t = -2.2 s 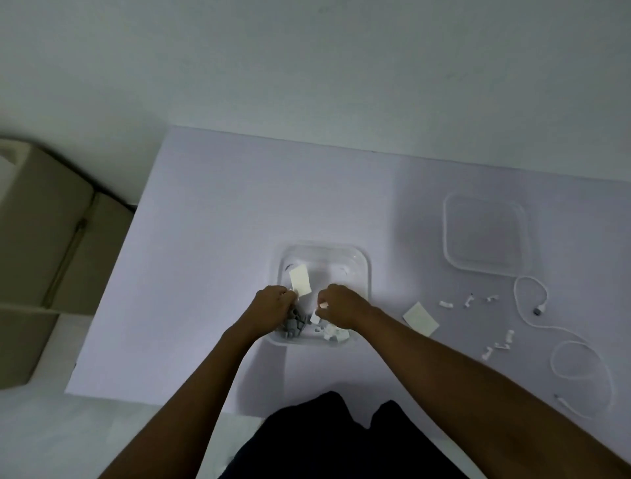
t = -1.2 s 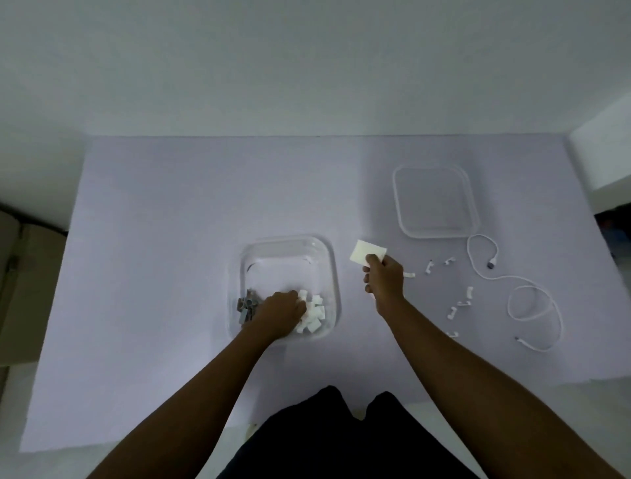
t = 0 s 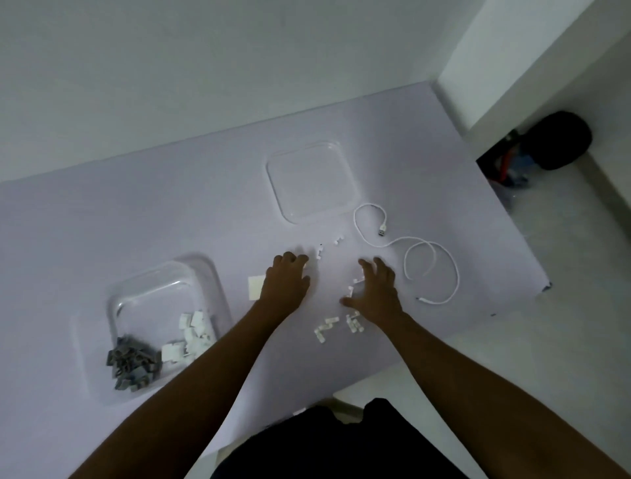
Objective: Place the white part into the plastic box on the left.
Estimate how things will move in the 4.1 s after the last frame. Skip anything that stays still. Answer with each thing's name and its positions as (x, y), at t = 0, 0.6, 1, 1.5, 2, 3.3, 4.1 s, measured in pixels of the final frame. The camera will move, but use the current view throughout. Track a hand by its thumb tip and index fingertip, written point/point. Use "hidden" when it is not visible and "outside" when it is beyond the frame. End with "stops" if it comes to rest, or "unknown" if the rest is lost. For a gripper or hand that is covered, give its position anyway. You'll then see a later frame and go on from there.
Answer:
bunch of small white clips: (353, 286) (354, 285) (350, 283) (368, 261) hidden (386, 287) (350, 318)
left hand: (308, 275)/(305, 258) (310, 267)/(309, 266) (327, 254)/(310, 250) (313, 248)/(318, 252) (315, 265)/(299, 264) (321, 263)/(316, 262) (310, 291)/(320, 297)
right hand: (343, 302)/(362, 264) (355, 288)/(350, 278) (354, 288)/(349, 280) (365, 267)/(366, 260) (359, 246)/(359, 262) (378, 273)/(376, 280) (344, 320)/(353, 313)

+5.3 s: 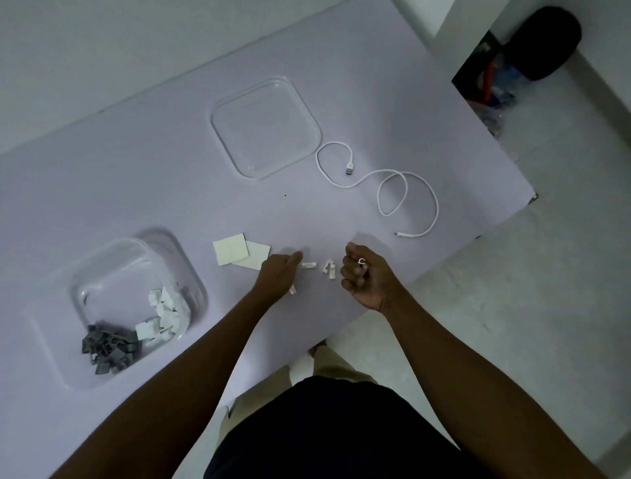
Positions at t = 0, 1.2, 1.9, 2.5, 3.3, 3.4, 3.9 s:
bunch of small white clips: (362, 264) (352, 253) (336, 257) (323, 260) (104, 275) (102, 280) (107, 290)
bunch of small white clips: hidden (287, 252) hidden hidden hidden hidden (75, 309)
left hand: (296, 253)/(294, 275) (294, 243)/(293, 252) (289, 254)/(279, 277) (288, 275)/(281, 283) (78, 315)/(86, 317) (81, 310)/(91, 312) (52, 311)/(42, 298)
right hand: (347, 247)/(358, 260) (343, 238)/(341, 246) (337, 243)/(348, 264) (317, 262)/(327, 275) (96, 271)/(110, 278) (95, 275)/(110, 283) (109, 285)/(103, 295)

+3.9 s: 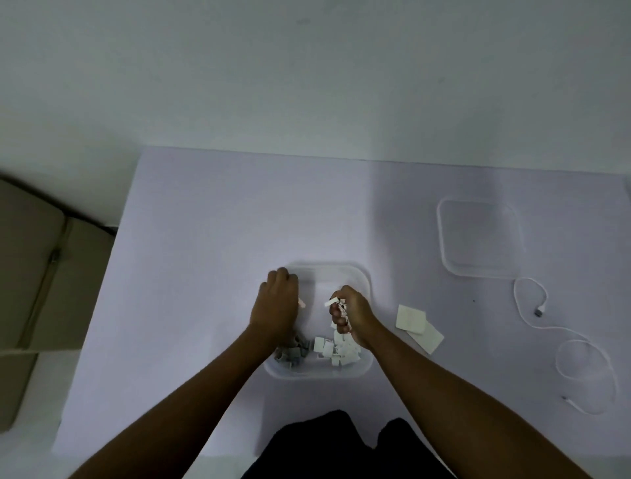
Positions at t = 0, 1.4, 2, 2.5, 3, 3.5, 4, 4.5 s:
cream square card: (410, 319) hidden (418, 322) (409, 301) (307, 292) (313, 293) (335, 304) (328, 305)
cream square card: (428, 337) hidden (430, 337) (419, 329) (345, 289) (337, 291) (354, 296) (349, 297)
bunch of small white clips: (338, 306) hidden (294, 293) stops
left hand: (286, 295)/(284, 280) (336, 277)/(329, 267) (417, 333)/(417, 306) (416, 294)/(410, 305) (305, 295)/(301, 301) (300, 297)/(304, 302) (327, 301)/(324, 304) (431, 290)/(426, 282)
right hand: (334, 300)/(333, 308) (411, 292)/(401, 295) (434, 357)/(440, 343) (436, 336)/(435, 333) (365, 296)/(364, 296) (358, 304)/(351, 308) (369, 312)/(369, 306) (462, 306)/(457, 311)

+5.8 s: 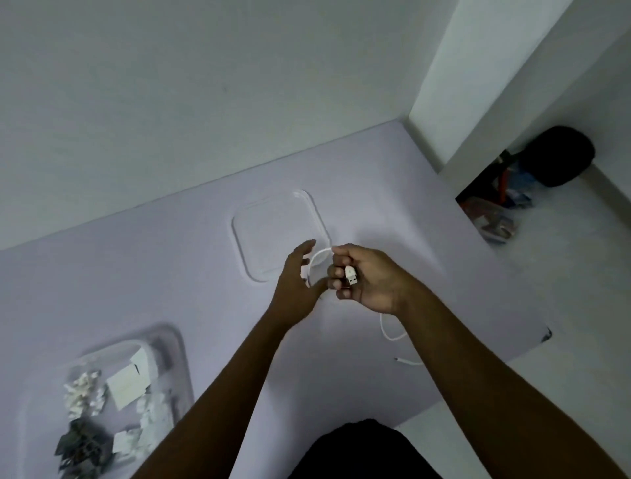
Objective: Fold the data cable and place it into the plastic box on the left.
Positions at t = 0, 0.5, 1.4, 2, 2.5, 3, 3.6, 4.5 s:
white USB data cable: (330, 257) (179, 297) outside outside outside outside outside outside
left hand: (332, 277)/(322, 247) (157, 357)/(142, 395) unknown
right hand: (331, 249)/(345, 263) (165, 161)/(147, 191) outside outside unknown

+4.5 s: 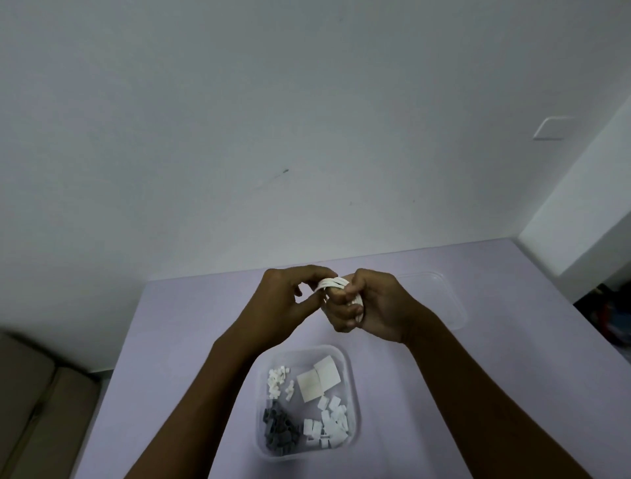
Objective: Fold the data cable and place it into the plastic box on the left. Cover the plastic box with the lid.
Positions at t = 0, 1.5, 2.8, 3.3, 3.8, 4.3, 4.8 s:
white USB data cable: (340, 294) (304, 374) (301, 393) stops
clear plastic lid: (430, 299) (430, 299) (429, 298) (417, 293) (332, 323) (303, 402) (303, 398)
left hand: (324, 291)/(338, 278) (290, 367)/(293, 362) (403, 311)/(395, 313) (366, 302)/(367, 299) (273, 313)/(281, 321) (260, 393)/(251, 388) (261, 385)/(256, 384)
right hand: (341, 290)/(348, 297) (314, 369)/(320, 375) (457, 307)/(459, 306) (445, 285)/(443, 297) (385, 314)/(374, 305) (342, 378)/(349, 388) (342, 376)/(355, 392)

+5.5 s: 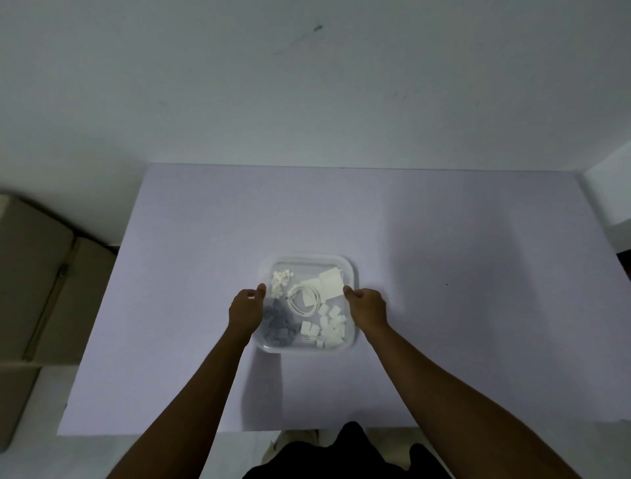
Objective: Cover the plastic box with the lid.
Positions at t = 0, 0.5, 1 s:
clear plastic lid: (306, 303) (371, 272) (443, 243)
clear plastic box: (306, 306) (362, 278) (420, 252)
left hand: (262, 285)/(259, 296) (320, 261)/(319, 268) (380, 246)/(387, 252)
right hand: (347, 287)/(349, 308) (407, 265)/(402, 276) (467, 247)/(460, 252)

